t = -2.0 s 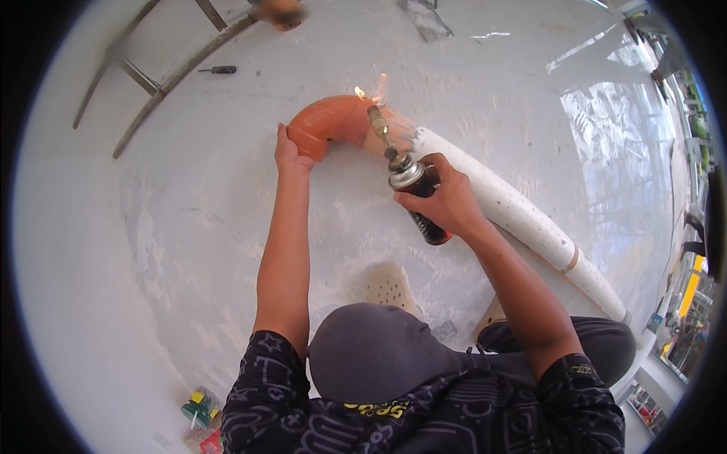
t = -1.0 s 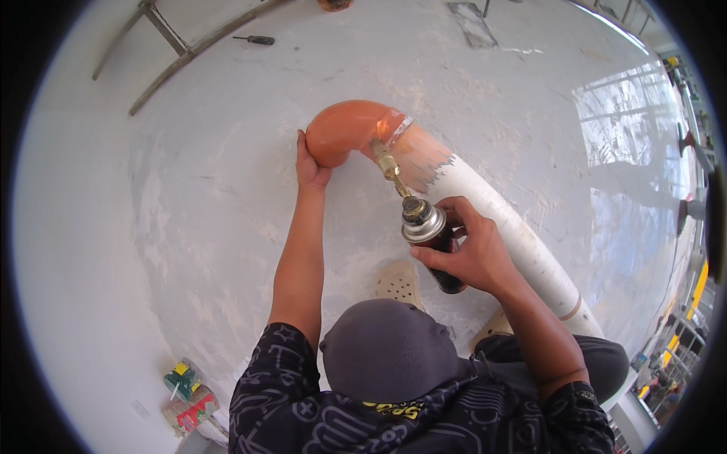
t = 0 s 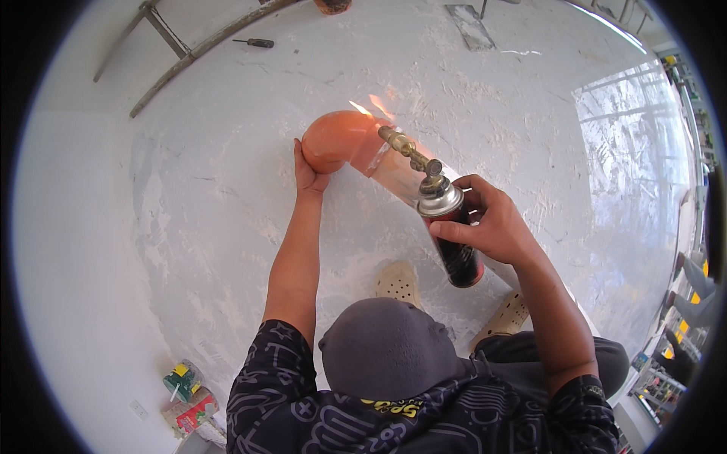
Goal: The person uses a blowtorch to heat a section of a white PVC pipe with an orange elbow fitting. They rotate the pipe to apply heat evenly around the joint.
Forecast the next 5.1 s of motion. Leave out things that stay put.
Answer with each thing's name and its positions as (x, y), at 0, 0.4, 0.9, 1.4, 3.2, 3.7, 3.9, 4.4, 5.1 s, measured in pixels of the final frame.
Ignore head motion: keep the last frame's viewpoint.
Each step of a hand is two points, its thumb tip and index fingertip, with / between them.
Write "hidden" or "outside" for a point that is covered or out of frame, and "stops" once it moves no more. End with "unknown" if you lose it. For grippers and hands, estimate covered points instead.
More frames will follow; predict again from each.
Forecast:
blowtorch on black gas canister: (446, 216) (449, 218) (450, 208) (462, 201) (214, 166) (228, 288) (229, 291) (221, 294) (225, 287)
white PVC pipe with orange elbow: (404, 182) (404, 194) (406, 197) (415, 198) (440, 147) stops
left hand: (294, 140)/(315, 129) (293, 143)/(315, 133) (295, 142)/(315, 132) (296, 141)/(317, 130) (152, 302)/(170, 300) (174, 330)/(182, 327) (172, 327)/(181, 324) (151, 302)/(164, 296) (150, 304)/(161, 302)
right hand: (435, 229)/(452, 193) (439, 229)/(451, 191) (447, 217)/(457, 179) (464, 202)/(471, 173) (148, 266)/(140, 229) (171, 330)/(162, 318) (169, 327)/(160, 316) (170, 231)/(166, 211) (204, 79)/(205, 68)

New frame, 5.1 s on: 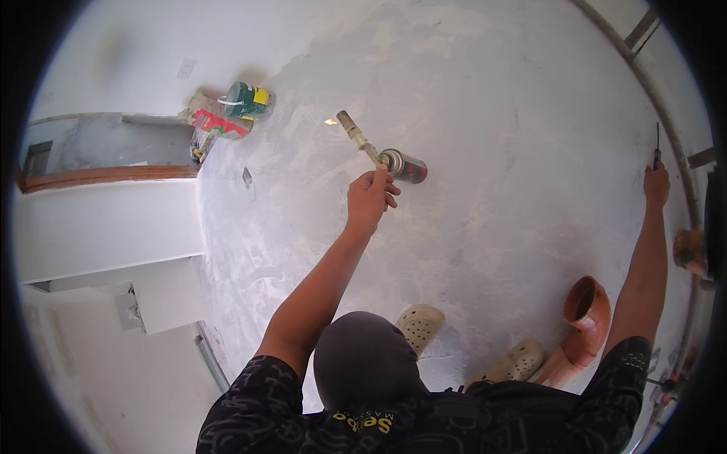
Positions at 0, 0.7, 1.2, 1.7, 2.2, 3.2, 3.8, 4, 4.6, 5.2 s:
blowtorch on black gas canister: (396, 165) (390, 157) (394, 145) stops
white PVC pipe with orange elbow: (561, 365) (561, 365) (561, 365) (552, 394) (550, 393) (555, 382) (554, 384) (549, 386) (557, 381) (558, 379)
black-handled screwdriver: (657, 157) (648, 173) (612, 337) (550, 384) (556, 371) (554, 370) (560, 364) (546, 368) (557, 366) (557, 363)
left hand: (383, 164)/(392, 181) (366, 142)/(375, 161) (508, 259)/(489, 260) (599, 358)/(591, 340) (595, 358)/(589, 347) (600, 346)/(593, 341) (598, 351)/(589, 345) (594, 351)/(587, 341) (602, 349)/(594, 341) (602, 349)/(591, 345)
right hand: (649, 166)/(658, 164) (633, 173)/(635, 182) (622, 367)/(626, 346) (553, 419)/(562, 414) (552, 422)/(562, 416) (564, 401)/(570, 397) (559, 406)/(566, 403) (550, 411)/(558, 407) (561, 399)/(569, 396) (561, 394)/(565, 391)

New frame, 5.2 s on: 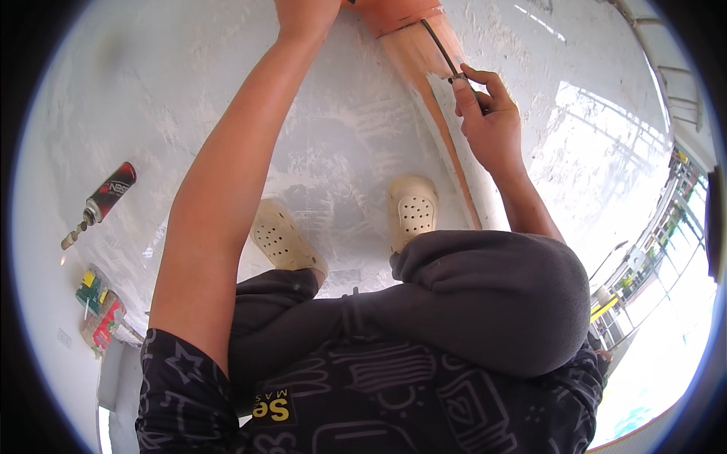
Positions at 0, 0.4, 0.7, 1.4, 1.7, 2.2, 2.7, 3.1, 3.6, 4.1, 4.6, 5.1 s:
black-handled screwdriver: (460, 77) (461, 84) (458, 76) (436, 90) (451, 65) (432, 54) (419, 65) (408, 90) (406, 68) (416, 71) (413, 48) (373, 39)
left hand: outside outside outside outside outside outside outside/(293, 6) outside/(291, 7) outside/(298, 3) outside/(300, 5) outside/(289, 12) outside/(264, 16)
right hand: (454, 90)/(458, 75) (454, 96)/(457, 79) (452, 79)/(455, 57) (435, 95)/(443, 75) (456, 74)/(449, 55) (445, 66)/(432, 45) (432, 76)/(425, 56) (412, 101)/(420, 83) (414, 69)/(407, 47) (423, 79)/(427, 60) (422, 57)/(418, 30) (386, 47)/(386, 21)

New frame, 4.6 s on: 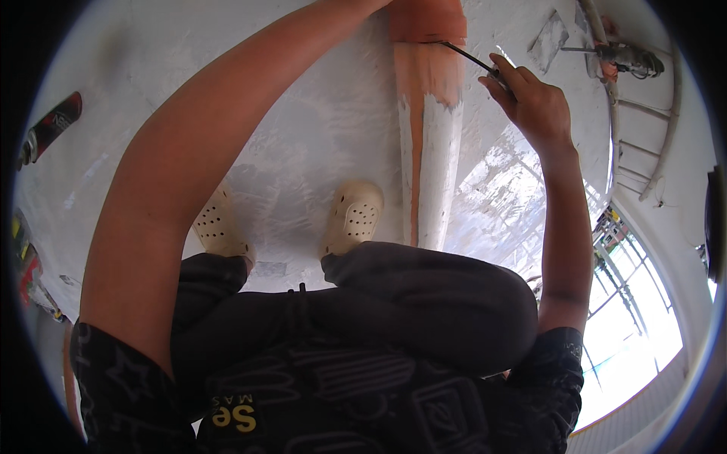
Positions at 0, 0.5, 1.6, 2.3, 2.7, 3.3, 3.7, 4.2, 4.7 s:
white PVC pipe with orange elbow: (429, 102) (427, 95) (435, 105) (441, 103) (444, 105) (454, 108) (440, 108) stops
black-handled screwdriver: (493, 74) (491, 64) (488, 90) (491, 118) (490, 95) (480, 111) (373, 112) (330, 107) (330, 107)
left hand: outside outside outside outside (509, 7)/outside (581, 15)/outside unknown
right hand: (483, 81)/(492, 58) (465, 57)/(477, 36) (462, 87)/(475, 82) (491, 135)/(500, 120) (512, 118)/(511, 107) (531, 151)/(539, 133) (393, 189)/(409, 129) unknown

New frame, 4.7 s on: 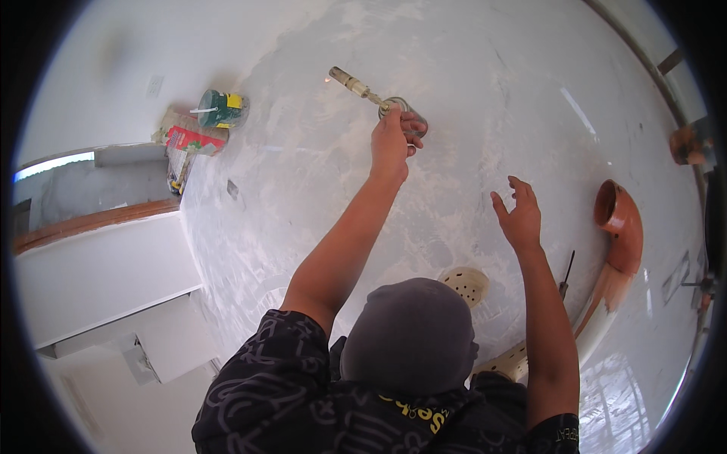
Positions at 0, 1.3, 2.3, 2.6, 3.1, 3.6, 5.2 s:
blowtorch on black gas canister: (396, 112) (398, 117) (551, 195) (619, 309) (621, 332) (625, 331) (622, 293)
white PVC pipe with orange elbow: (603, 304) (603, 304) (603, 304) (603, 304) (603, 304) (607, 275) (622, 300)
left hand: (396, 103)/(412, 119) (385, 111)/(401, 125) (569, 191)/(553, 211) (636, 346)/(616, 343) (608, 259)/(599, 249) (651, 237)/(644, 233) (660, 228)/(666, 235)
right hand: (494, 196)/(510, 178) (483, 189)/(500, 174) (522, 208)/(556, 183) (603, 320)/(623, 310) (617, 326)/(626, 332) (621, 323)/(631, 330) (615, 283)/(628, 297)

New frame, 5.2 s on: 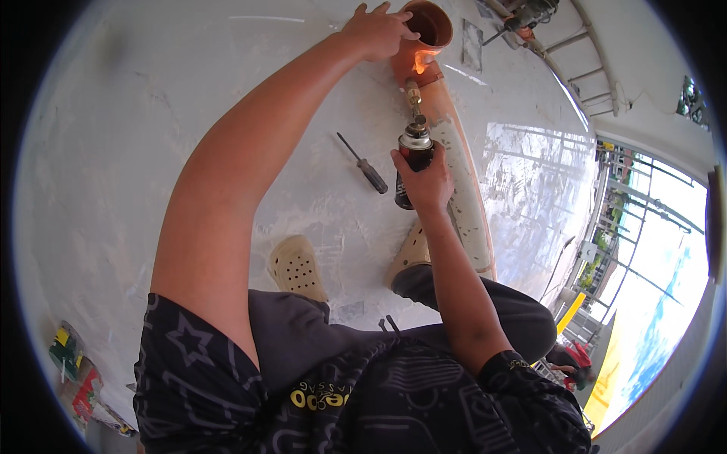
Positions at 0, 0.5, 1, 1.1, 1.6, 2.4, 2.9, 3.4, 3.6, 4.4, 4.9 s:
blowtorch on black gas canister: (416, 152) (411, 165) (414, 168) (417, 169) (431, 165) (399, 167) (400, 151) (408, 151) (419, 150) (447, 151) (449, 167)
white PVC pipe with orange elbow: (444, 123) (444, 127) (445, 126) (446, 126) (454, 132) (443, 126) (443, 123) (445, 123) (449, 122) (417, 120) (438, 124)
left hand: (393, 41)/(414, 38) (384, 45)/(412, 37) (387, 46)/(413, 40) (388, 47)/(414, 40) (386, 50)/(413, 41) (399, 49)/(420, 41) (417, 40)/(426, 33) (397, 40)/(416, 35) (381, 38)/(411, 35) (397, 12)/(369, 22) (403, 20)/(355, 34)
right hand: (393, 155)/(430, 144) (390, 166)/(426, 156) (394, 173)/(429, 159) (397, 173)/(432, 159) (407, 170)/(445, 158) (380, 174)/(414, 158) (381, 159)/(416, 143) (386, 158)/(427, 143) (394, 156)/(435, 141) (428, 158)/(458, 144) (430, 177)/(462, 156)

